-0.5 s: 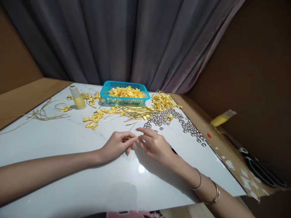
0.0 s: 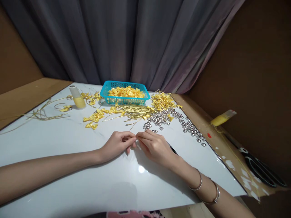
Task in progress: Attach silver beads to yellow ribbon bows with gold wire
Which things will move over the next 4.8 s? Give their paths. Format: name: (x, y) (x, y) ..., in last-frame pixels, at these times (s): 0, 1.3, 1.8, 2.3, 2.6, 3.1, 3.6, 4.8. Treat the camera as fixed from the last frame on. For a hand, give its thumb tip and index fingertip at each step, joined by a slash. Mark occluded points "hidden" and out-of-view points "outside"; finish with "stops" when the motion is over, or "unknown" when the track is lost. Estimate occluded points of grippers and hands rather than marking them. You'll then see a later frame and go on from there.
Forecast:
left hand: (137, 138)/(136, 145) (137, 142)/(138, 137) (136, 141)/(137, 138) (135, 142)/(136, 141) (136, 140)/(134, 144) (134, 138)/(137, 140) stops

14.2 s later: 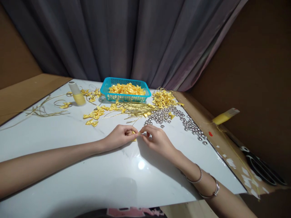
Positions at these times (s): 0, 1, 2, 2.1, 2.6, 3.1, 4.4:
right hand: (143, 135)/(140, 136) (143, 135)/(139, 136) (144, 137)/(140, 132) (142, 138)/(139, 133) (140, 138)/(141, 138) (152, 139)/(150, 144) (150, 135)/(147, 139)

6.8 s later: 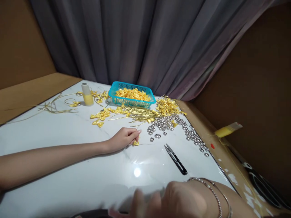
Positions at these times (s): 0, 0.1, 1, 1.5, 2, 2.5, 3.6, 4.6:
yellow ribbon bow with gold wire: (136, 143) (135, 143) (131, 137) stops
yellow ribbon bow: hidden hidden hidden hidden hidden hidden (101, 130) (105, 139)
left hand: (143, 131)/(136, 142) (142, 130)/(137, 141) (144, 167)/(137, 163) (143, 167)/(136, 163) (111, 124)/(117, 122) (93, 116)/(94, 115) (100, 130)/(105, 131) (102, 137)/(99, 137)

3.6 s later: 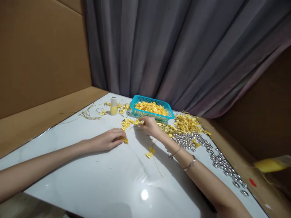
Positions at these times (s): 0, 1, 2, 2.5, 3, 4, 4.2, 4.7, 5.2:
yellow ribbon bow: (124, 140) (131, 150) (154, 157) (158, 164) (156, 157) (162, 157) (162, 157) (163, 154) (163, 154)
left hand: (123, 140)/(127, 141) (128, 148)/(125, 147) (150, 157)/(150, 150) (161, 164)/(164, 164) (157, 157)/(159, 157) (161, 160)/(159, 160) (160, 160)/(159, 160) (160, 153)/(160, 151) (161, 153)/(163, 159)
right hand: (140, 124)/(137, 122) (133, 153)/(137, 152) (160, 163)/(164, 166) (176, 155)/(173, 154) (166, 155)/(161, 160) (164, 158)/(163, 159) (165, 159)/(164, 158) (169, 157)/(165, 155) (170, 171)/(160, 159)

